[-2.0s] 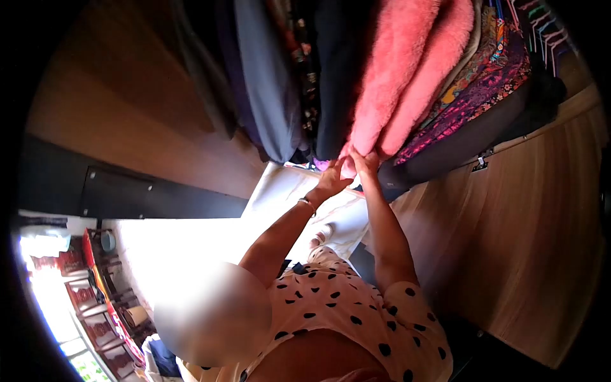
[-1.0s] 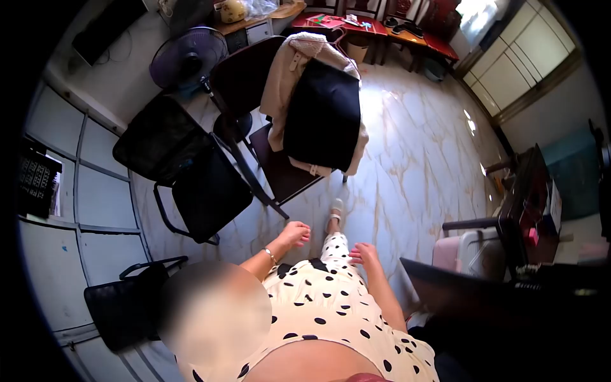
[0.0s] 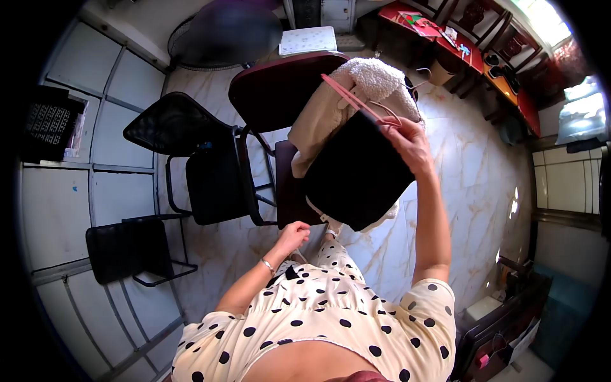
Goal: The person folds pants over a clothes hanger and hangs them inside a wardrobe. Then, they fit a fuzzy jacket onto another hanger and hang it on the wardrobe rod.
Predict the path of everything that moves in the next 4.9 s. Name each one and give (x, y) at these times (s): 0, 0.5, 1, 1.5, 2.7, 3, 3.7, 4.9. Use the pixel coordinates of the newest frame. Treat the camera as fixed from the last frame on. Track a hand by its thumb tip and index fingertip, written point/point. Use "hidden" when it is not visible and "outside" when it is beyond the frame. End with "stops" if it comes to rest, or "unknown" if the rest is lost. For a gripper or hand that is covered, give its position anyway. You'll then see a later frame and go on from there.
dark navy pants: (359, 174) (303, 199) (256, 216) (239, 201) (235, 274) (261, 265) (270, 285) (216, 239)
pink clothes hanger: (368, 107) (167, 311) (150, 321) (141, 287) (154, 323) (175, 336) (142, 335) (121, 320)
left hand: (309, 232)/(309, 228) (300, 284)/(277, 247) (213, 290)/(213, 280) (182, 277)/(186, 275) (199, 277)/(194, 270) (218, 291)/(210, 281) (220, 306)/(224, 302) (145, 269)/(126, 250)
right hand: (384, 128)/(380, 124) (241, 182)/(240, 177) (151, 219)/(156, 217) (123, 192)/(127, 201) (169, 318)/(173, 311) (201, 336)/(194, 324) (217, 310)/(223, 310) (109, 312)/(112, 304)

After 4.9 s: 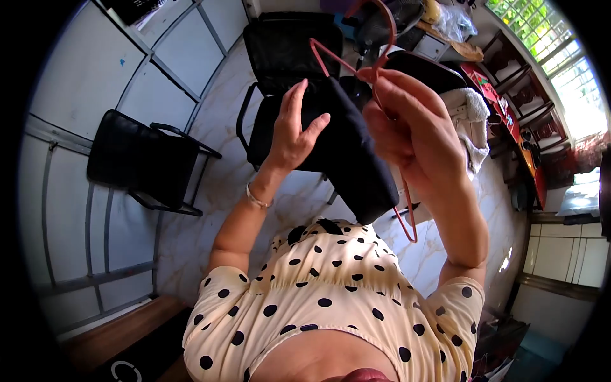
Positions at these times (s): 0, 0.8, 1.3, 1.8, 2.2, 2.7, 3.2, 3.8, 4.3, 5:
dark navy pants: (351, 153) (368, 196) (382, 220) (368, 227) (320, 311) (247, 286) (224, 279) (252, 195) (294, 146) (411, 197)
pink clothes hanger: (372, 105) (435, 143) (401, 165) (396, 249) (423, 228) (385, 247) (304, 221) (296, 145) (349, 131) (403, 177)
left hand: (326, 113)/(307, 80) (342, 153)/(335, 136) (377, 218)/(378, 220) outside unknown
right hand: (388, 75)/(370, 79) (465, 151)/(442, 142) (398, 162)/(398, 168) (383, 201)/(382, 197) (401, 219)/(381, 218) (364, 240)/(349, 231) (328, 206)/(328, 209) (312, 135)/(306, 141) (369, 130)/(361, 133) (414, 165)/(409, 169)

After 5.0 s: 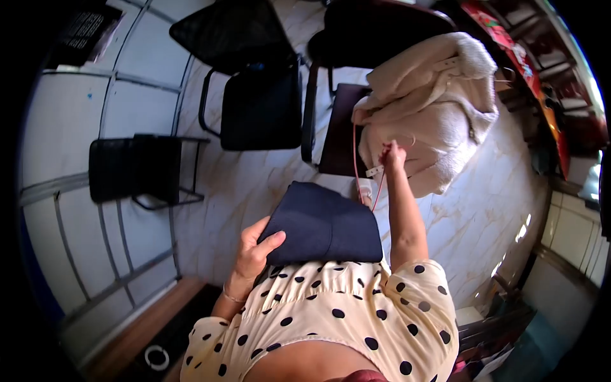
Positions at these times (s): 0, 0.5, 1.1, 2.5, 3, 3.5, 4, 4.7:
dark navy pants: (325, 227) (354, 212) (296, 283) (252, 371) (246, 372) (250, 368) (259, 366) (255, 363)
pink clothes hanger: (374, 158) (383, 202) stops
left hand: (283, 233)/(289, 222) (346, 252)/(345, 237) (284, 337)/(281, 326) (235, 379)/(228, 375) (224, 375)/(220, 371) (228, 358)/(213, 357) (238, 357)/(232, 357) (234, 368)/(224, 368)
right hand: (392, 139)/(385, 143) (376, 166)/(370, 176) (301, 193)/(282, 187) (288, 363)/(282, 366) (276, 370)/(265, 361) (274, 379)/(271, 370) (280, 376)/(275, 369) (280, 354)/(267, 339)

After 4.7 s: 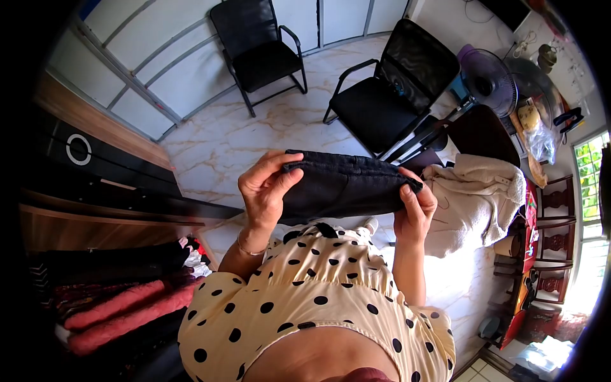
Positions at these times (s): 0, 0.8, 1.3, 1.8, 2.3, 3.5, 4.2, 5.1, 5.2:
dark navy pants: (344, 186) (330, 160) (368, 147) (357, 204) (367, 208) (396, 188) (412, 182) (413, 176) (409, 173)
pink clothes hanger: (434, 224) (434, 224) (434, 224) (434, 224) (434, 224) (430, 186) (474, 153) (493, 161) (493, 157)
left hand: (301, 171)/(296, 155) (300, 165)/(299, 155) (325, 198)/(328, 172) (336, 193)/(340, 190) (322, 227)/(320, 216) (380, 184)/(378, 184) (409, 162)/(409, 156) (406, 117)/(406, 121) (404, 117)/(404, 121)
right hand: (402, 189)/(402, 168) (358, 160)/(358, 163) (427, 159)/(424, 131) (405, 191)/(378, 189) (392, 204)/(385, 203) (418, 221)/(416, 219) (430, 204)/(427, 197) (447, 227)/(443, 221) (443, 221)/(439, 217)

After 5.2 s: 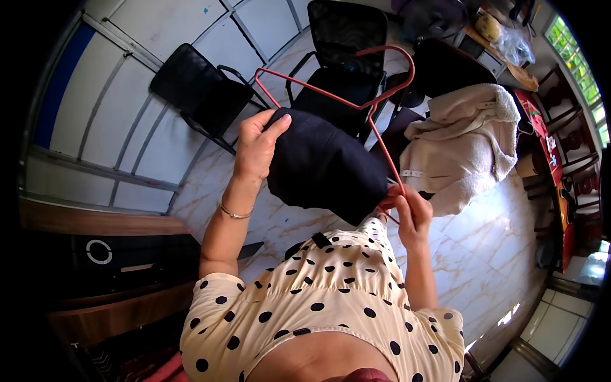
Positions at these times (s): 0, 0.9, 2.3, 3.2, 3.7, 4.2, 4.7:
dark navy pants: (327, 167) (335, 191) (352, 165) (334, 196) (308, 190) (272, 194) (271, 182)
pink clothes hanger: (363, 113) (361, 99) (419, 40) (370, 58) (365, 82) (286, 91) (289, 76)
left hand: (291, 117)/(295, 121) (301, 111)/(296, 91) (300, 68)/(305, 76) (292, 113)/(295, 111) (286, 111)/(284, 114) (246, 118)/(246, 123) (245, 109)/(248, 103)
right hand: (396, 196)/(390, 193) (394, 207)/(411, 223) (469, 171)/(451, 176) (453, 192)/(435, 203) (414, 221)/(395, 219) (347, 209)/(334, 210) (347, 191)/(337, 203)

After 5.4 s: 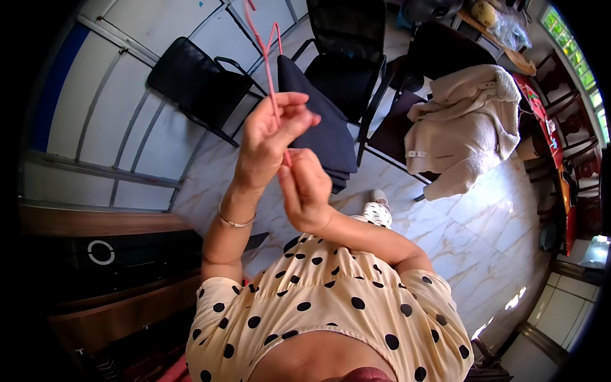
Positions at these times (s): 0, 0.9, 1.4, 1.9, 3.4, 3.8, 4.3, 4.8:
dark navy pants: (323, 129) (325, 82) (324, 81) (331, 95) (208, 96) (181, 121) (210, 112) (214, 106)
pink clothes hanger: (270, 67) (269, 31) (272, 44) (254, 67) (189, 76) (179, 89) (194, 93) (197, 89)
left hand: (304, 116)/(306, 98) (283, 74)/(281, 77) (286, 82)/(290, 81) (254, 98)/(262, 91) (206, 105)/(194, 92) (185, 137)/(170, 123) (204, 147)/(215, 147) (206, 135)/(210, 138)
right hand: (282, 167)/(285, 171) (332, 41)/(332, 42) (309, 43)/(310, 50) (311, 50)/(323, 52) (196, 66)/(195, 75) (173, 68)/(177, 79) (162, 95)/(169, 99) (171, 90)/(182, 91)

